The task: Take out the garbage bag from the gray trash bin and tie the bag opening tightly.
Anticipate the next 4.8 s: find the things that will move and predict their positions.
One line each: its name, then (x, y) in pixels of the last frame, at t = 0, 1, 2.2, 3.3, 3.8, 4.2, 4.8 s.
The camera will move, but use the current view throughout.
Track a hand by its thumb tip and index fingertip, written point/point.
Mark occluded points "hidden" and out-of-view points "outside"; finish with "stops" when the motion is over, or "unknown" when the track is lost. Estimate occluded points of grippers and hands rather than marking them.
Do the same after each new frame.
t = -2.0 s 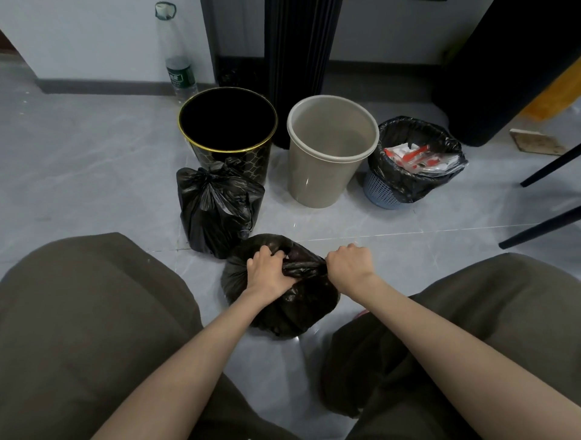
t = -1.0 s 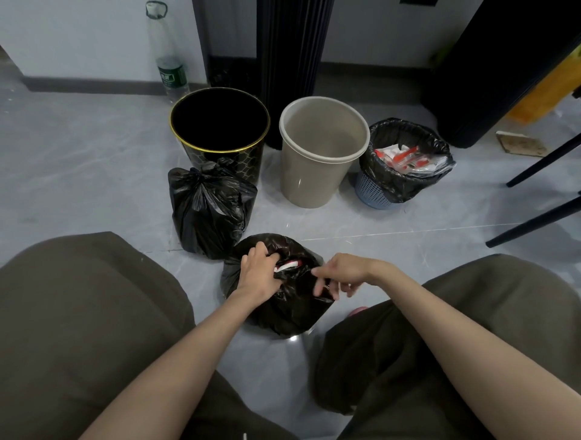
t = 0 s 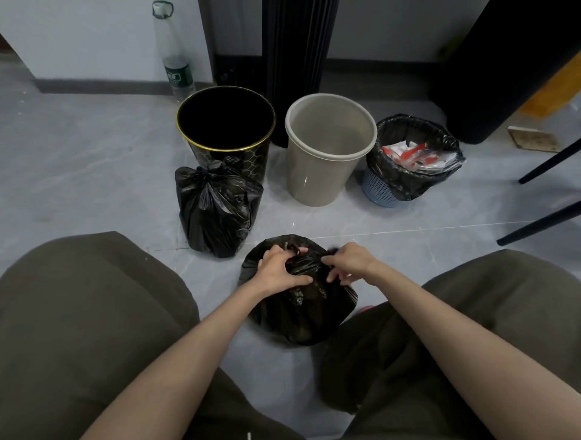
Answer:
full black garbage bag: (299, 292) (300, 282) (293, 274) (299, 279) (298, 280) (295, 279) (306, 281)
left hand: (313, 277)/(307, 248) (292, 243)/(294, 235) (286, 239)/(285, 232) (312, 260)/(307, 241) (305, 258)/(305, 241) (306, 257)/(303, 238) (313, 263)/(312, 243)
right hand: (322, 258)/(329, 272) (334, 237)/(336, 234) (315, 229)/(310, 232) (347, 242)/(342, 245) (349, 234)/(334, 226) (333, 258)/(334, 223) (351, 256)/(346, 245)

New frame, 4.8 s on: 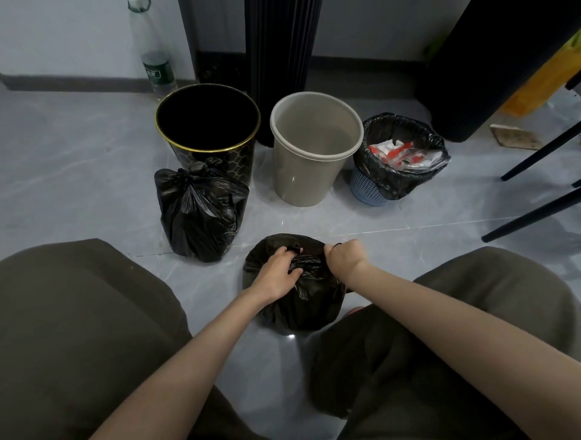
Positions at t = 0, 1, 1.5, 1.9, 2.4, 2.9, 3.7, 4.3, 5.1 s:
left hand: (302, 266)/(300, 246) (287, 246)/(295, 235) (286, 247)/(293, 238) (283, 246)/(291, 237) (285, 243)/(293, 237) (284, 244)/(296, 240) (282, 235)/(299, 245) (282, 235)/(301, 246) (298, 257)/(302, 256)
right hand: (340, 259)/(334, 247) (342, 249)/(330, 221) (338, 247)/(341, 232) (332, 234)/(318, 225) (351, 243)/(336, 220) (318, 240)/(325, 232) (293, 251)/(293, 253) (291, 252)/(290, 254) (304, 243)/(301, 249)

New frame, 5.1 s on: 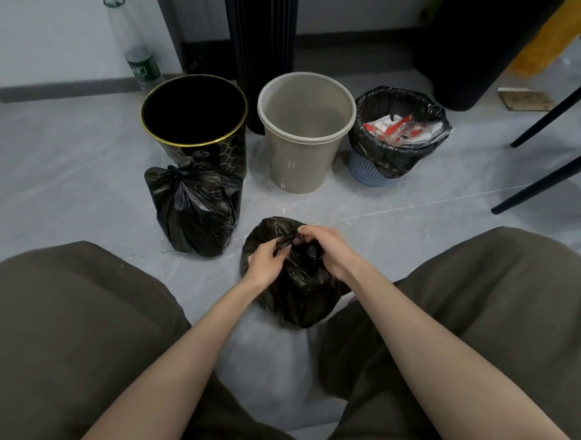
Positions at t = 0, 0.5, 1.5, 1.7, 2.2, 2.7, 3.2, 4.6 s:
full black garbage bag: (294, 275) (293, 275) (286, 273) (282, 273) (297, 276) (292, 281) (290, 287) (279, 275)
left hand: (293, 245)/(298, 244) (292, 238)/(300, 238) (268, 234)/(276, 230) (277, 241)/(286, 239) (278, 246)/(286, 243) (290, 249)/(296, 258) (282, 248)/(289, 254) (258, 245)/(262, 253)
right hand: (298, 231)/(296, 237) (318, 240)/(311, 235) (304, 237)/(298, 240) (313, 226)/(301, 227) (308, 224)/(298, 229) (301, 250)/(299, 255) (295, 230)/(287, 247) (316, 238)/(300, 247)

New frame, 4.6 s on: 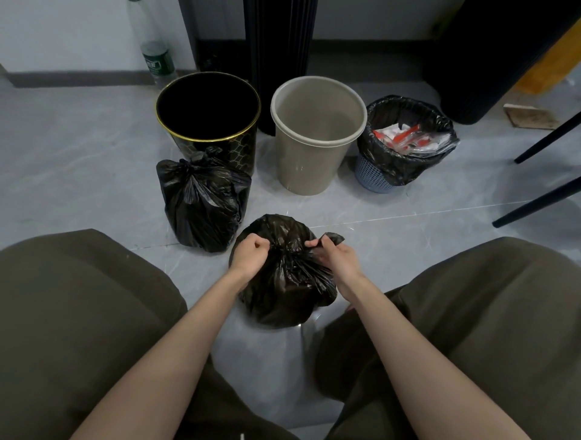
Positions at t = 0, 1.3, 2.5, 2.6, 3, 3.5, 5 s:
full black garbage bag: (284, 273) (281, 276) (279, 283) (279, 284) stops
left hand: (265, 243)/(269, 250) (293, 257)/(292, 248) (264, 243)/(260, 238) (262, 239)/(258, 234) (268, 232)/(262, 230) (273, 258)/(270, 261) (273, 271)/(270, 270)
right hand: (323, 239)/(307, 246) (308, 219)/(297, 231) (276, 257)/(270, 259) (273, 261)/(268, 267) (266, 273)/(280, 286) (282, 256)/(280, 265) (307, 274)/(294, 261)

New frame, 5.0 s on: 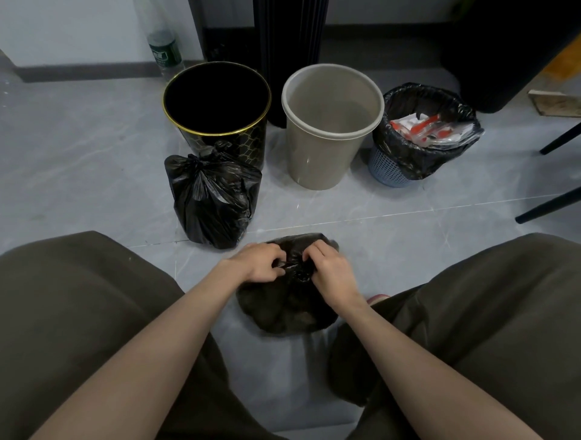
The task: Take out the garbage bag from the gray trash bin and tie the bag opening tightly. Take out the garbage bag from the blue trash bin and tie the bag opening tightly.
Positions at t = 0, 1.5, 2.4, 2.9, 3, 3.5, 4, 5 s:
full black garbage bag: (288, 287) (300, 286) (303, 283) (300, 226) (300, 212) (294, 186) (301, 192) (301, 192)
black garbage bag with red and white wrappers: (428, 130) (428, 130) (428, 130) (428, 130) (428, 130) (428, 130) (428, 130) (420, 147)
left hand: (285, 271)/(282, 269) (279, 256)/(284, 254) (289, 271)/(259, 266) (282, 230)/(269, 217) (283, 220)/(272, 206) (266, 197)/(263, 183) (294, 163)/(297, 144) (327, 153)/(333, 133)
right hand: (321, 274)/(307, 261) (301, 258)/(303, 260) (317, 273)/(341, 262) (308, 233)/(330, 220) (309, 222)/(328, 208) (304, 205)/(315, 192) (361, 176)/(358, 158) (408, 169)/(403, 159)

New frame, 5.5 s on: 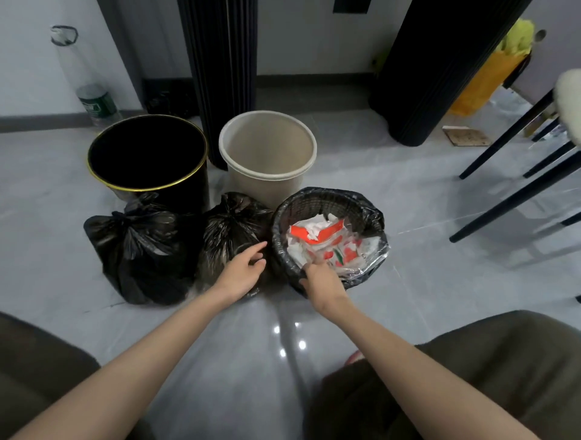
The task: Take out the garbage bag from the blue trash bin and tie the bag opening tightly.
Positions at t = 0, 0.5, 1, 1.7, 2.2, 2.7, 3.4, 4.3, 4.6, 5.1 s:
blue mesh trash bin: (327, 249) (335, 270) (358, 291) stops
black garbage bag with red and white wrappers: (330, 239) (331, 253) (330, 254) (333, 253) (327, 267) (326, 265) (319, 267) (322, 259) (321, 268) (328, 276)
left hand: (263, 259)/(266, 240) (272, 279)/(264, 268) (292, 294)/(292, 288) (281, 274)/(277, 276) (264, 252)/(253, 259) (262, 248)/(268, 253) (262, 235)/(265, 231) (243, 229)/(250, 221) (274, 248)/(279, 241) (278, 252)/(283, 246)
right hand: (307, 276)/(308, 272) (307, 290)/(310, 292) (340, 316)/(337, 308) (379, 291)/(380, 292) (399, 282)/(400, 279) (379, 275)/(382, 279) (387, 245)/(383, 239) (422, 215)/(410, 217) (354, 245)/(350, 259) (301, 342)/(313, 293)

